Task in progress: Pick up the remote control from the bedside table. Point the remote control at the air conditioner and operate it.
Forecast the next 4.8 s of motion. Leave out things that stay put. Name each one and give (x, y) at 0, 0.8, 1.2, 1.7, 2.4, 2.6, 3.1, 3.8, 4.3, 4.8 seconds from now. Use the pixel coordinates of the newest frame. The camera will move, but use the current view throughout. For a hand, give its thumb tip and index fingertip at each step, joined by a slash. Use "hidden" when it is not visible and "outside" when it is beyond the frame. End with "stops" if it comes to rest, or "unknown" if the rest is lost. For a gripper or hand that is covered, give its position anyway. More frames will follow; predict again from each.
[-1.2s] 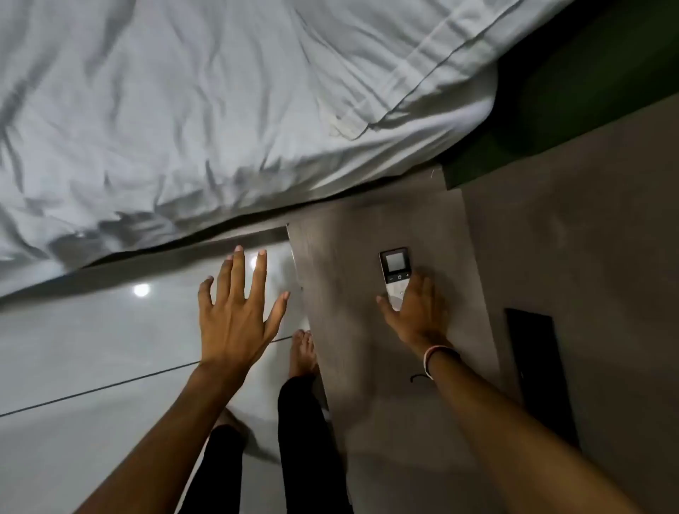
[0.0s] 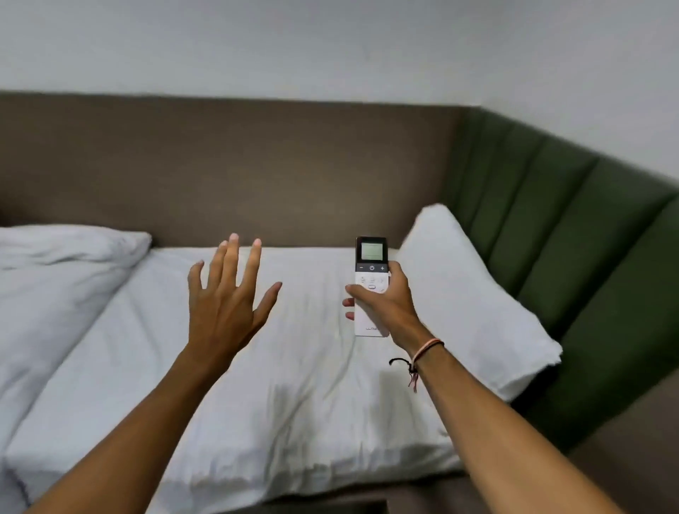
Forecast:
white and black remote control: (371, 286) outside outside outside outside outside outside outside outside outside
left hand: (272, 279)/(250, 244) outside unknown
right hand: (349, 291)/(366, 274) outside outside outside outside outside outside outside outside outside

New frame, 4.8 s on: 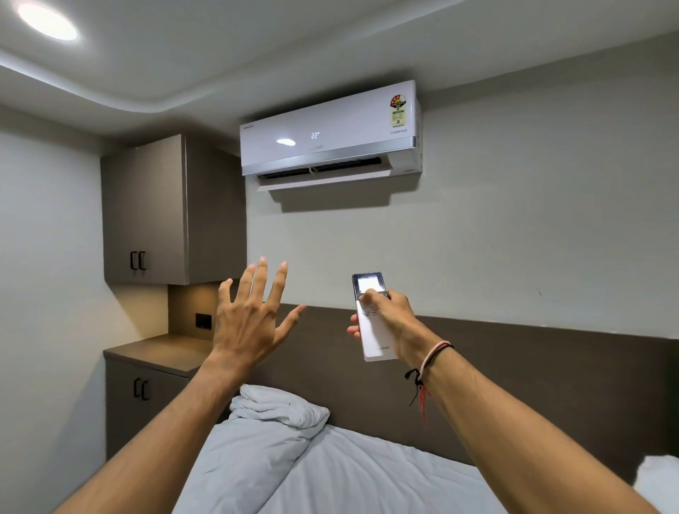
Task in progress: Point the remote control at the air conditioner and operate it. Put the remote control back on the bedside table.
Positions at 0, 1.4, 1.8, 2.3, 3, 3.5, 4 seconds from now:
white and black remote control: (375, 316) (375, 310) (403, 316) (547, 364) outside outside outside
left hand: (301, 306)/(278, 272) (298, 305)/(276, 272) (324, 313)/(303, 280) (442, 356)/(420, 319) outside outside outside
right hand: (361, 299)/(364, 300) (348, 305)/(377, 291) (385, 308)/(406, 295) (521, 353)/(550, 336) outside outside outside

